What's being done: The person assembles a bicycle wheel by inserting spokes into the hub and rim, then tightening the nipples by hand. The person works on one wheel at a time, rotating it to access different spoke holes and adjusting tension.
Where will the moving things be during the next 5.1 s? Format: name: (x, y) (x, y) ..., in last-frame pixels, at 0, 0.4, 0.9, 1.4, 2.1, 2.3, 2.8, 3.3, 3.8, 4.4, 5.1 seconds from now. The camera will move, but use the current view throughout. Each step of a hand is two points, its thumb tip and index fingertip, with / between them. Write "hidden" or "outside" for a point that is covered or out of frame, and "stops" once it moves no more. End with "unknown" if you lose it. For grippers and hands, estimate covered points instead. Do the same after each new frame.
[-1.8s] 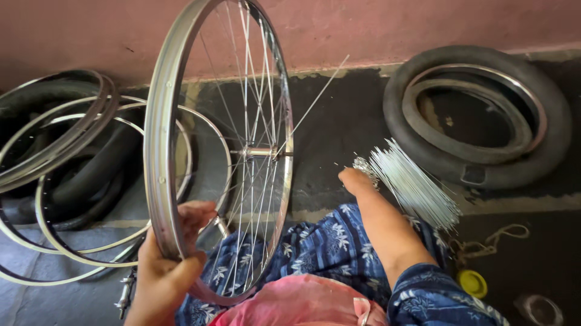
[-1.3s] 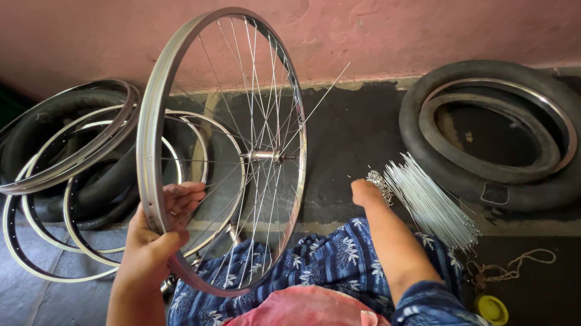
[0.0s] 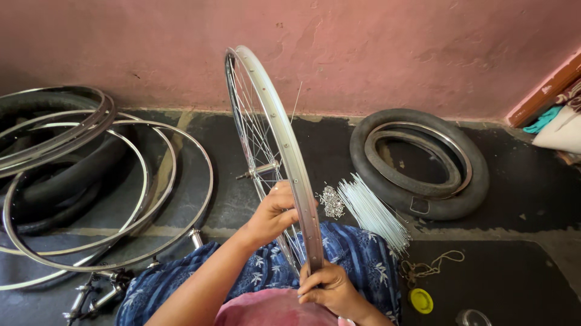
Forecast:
left hand: (306, 213)/(309, 212) (296, 214)/(301, 219) (305, 211)/(310, 211) (302, 211)/(306, 211) (302, 211)/(305, 212) (302, 210)/(306, 210) (301, 211)/(305, 212) (302, 210)/(305, 212) (301, 217)/(306, 214) (298, 223)/(307, 219) (297, 218)/(306, 224)
right hand: (300, 303)/(303, 294) (304, 318)/(305, 307) (339, 231)/(338, 222) (311, 221)/(308, 210) (311, 215)/(310, 208) (311, 216)/(310, 210) (309, 214)/(309, 208) (310, 214)/(309, 207) (308, 227)/(305, 216) (308, 275)/(327, 248) (302, 273)/(318, 248)

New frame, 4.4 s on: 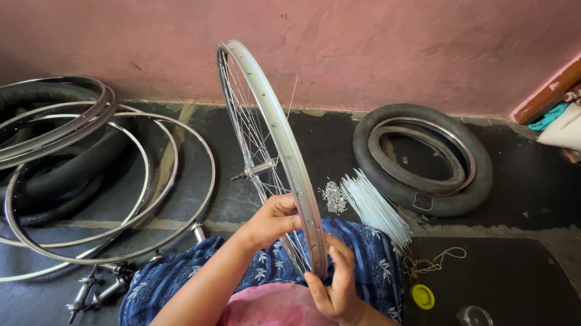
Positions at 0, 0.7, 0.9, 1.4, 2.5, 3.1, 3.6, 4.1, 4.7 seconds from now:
silver spoked bicycle wheel: (267, 166) (266, 165) (266, 165) (266, 164) (268, 163) (273, 164) (273, 163) (229, 156) (230, 155)
left hand: (305, 220)/(313, 216) (304, 214)/(312, 220) (303, 218)/(311, 219) (305, 217)/(313, 221) (297, 197)/(296, 188) (278, 167)/(283, 156) (285, 149)/(297, 139) (179, 200)/(177, 150) (172, 206)/(177, 171)
right hand: (313, 271)/(334, 246) (307, 269)/(323, 245) (307, 269)/(323, 244) (306, 269)/(322, 245) (307, 267)/(320, 243) (309, 266)/(320, 244) (304, 264)/(313, 241) (278, 194)/(280, 174) (258, 153)/(264, 127)

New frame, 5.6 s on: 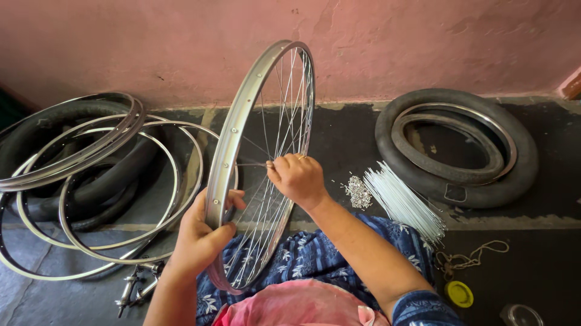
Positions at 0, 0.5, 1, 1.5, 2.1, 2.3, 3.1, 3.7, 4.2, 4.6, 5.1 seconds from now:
silver spoked bicycle wheel: (266, 166) (268, 168) (266, 165) (261, 167) (251, 159) (249, 145) (253, 144) (277, 160) (279, 165) (284, 163) (279, 165)
left hand: (230, 227)/(235, 194) (228, 235)/(235, 200) (230, 251)/(232, 219) (239, 227)/(240, 202) (218, 258)/(214, 241) (220, 224)/(213, 205) (229, 208)/(226, 190) (327, 198)/(316, 184) (323, 204)/(329, 202) (331, 205)/(335, 209) (329, 203)/(333, 202)
right hand: (271, 163)/(280, 168) (244, 178)/(230, 160) (267, 143)/(259, 150) (252, 194)/(244, 192) (350, 182)/(346, 180) (333, 179)/(333, 178) (336, 174)/(334, 167) (330, 265)/(329, 261) (336, 284)/(334, 279) (379, 230)/(376, 221) (339, 208)/(340, 202)

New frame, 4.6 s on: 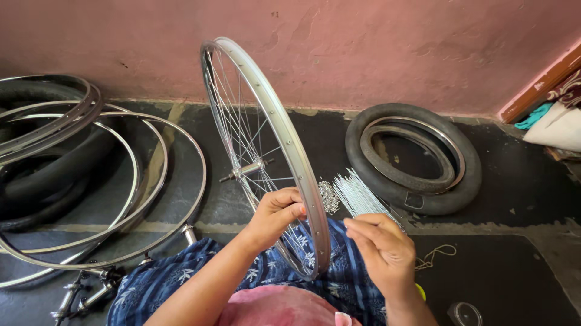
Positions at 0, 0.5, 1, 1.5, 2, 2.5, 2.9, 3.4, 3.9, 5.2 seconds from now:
silver spoked bicycle wheel: (260, 163) (254, 165) (251, 161) (250, 158) (249, 159) (250, 163) (251, 163) (252, 163) (251, 163) (213, 154)
left hand: (305, 207)/(309, 211) (303, 206)/(307, 204) (304, 206)/(307, 209) (305, 205)/(310, 206) (300, 204)/(305, 203) (303, 215)/(312, 219) (299, 220)/(307, 225) (303, 216)/(310, 223) (300, 216)/(311, 225) (176, 124)/(151, 92)
right hand: (351, 233)/(349, 223) (314, 210)/(316, 204) (312, 208)/(311, 203) (310, 204)/(311, 200) (306, 212)/(304, 206) (328, 240)/(331, 219) (316, 263)/(329, 232) (316, 263)/(324, 234) (314, 264)/(322, 234) (246, 297)/(232, 266)

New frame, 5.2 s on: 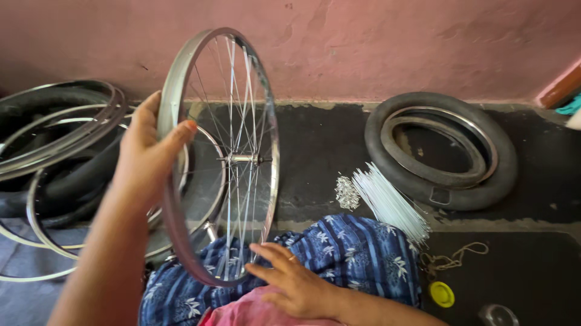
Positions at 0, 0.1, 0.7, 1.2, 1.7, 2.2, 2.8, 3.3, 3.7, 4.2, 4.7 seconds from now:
silver spoked bicycle wheel: (231, 158) (224, 154) (258, 143) (257, 140) (261, 133) (263, 136) (260, 135) (260, 136) (275, 141) (268, 128) (325, 126)
left hand: (193, 129)/(168, 98) (180, 122)/(158, 85) (214, 87)/(204, 56) (214, 81)/(205, 57) (230, 65)/(217, 43) (239, 68)/(225, 48) (233, 64)/(219, 45) (236, 70)/(215, 39) (268, 74)/(228, 39) (213, 266)/(192, 238) unknown
right hand: (267, 298)/(252, 267) (272, 289)/(258, 262) (290, 138)/(256, 123) (347, 89)/(322, 66) (243, 229)/(248, 195) (294, 110)/(305, 59) (291, 217)/(274, 204) (282, 223)/(289, 189) (293, 239)/(303, 204) (308, 192)/(306, 167) (371, 106)/(376, 86)

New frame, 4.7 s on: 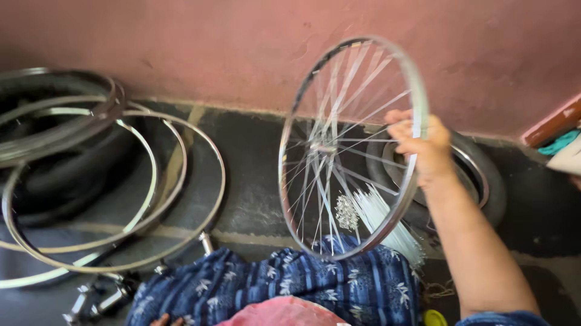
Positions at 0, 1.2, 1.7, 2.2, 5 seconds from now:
silver spoked bicycle wheel: (343, 148) (436, 177) (444, 174) stops
right hand: (398, 135)/(403, 116) (484, 231)/(482, 232) (429, 221)/(429, 220) (401, 219)/(409, 212) (388, 235)/(395, 233)

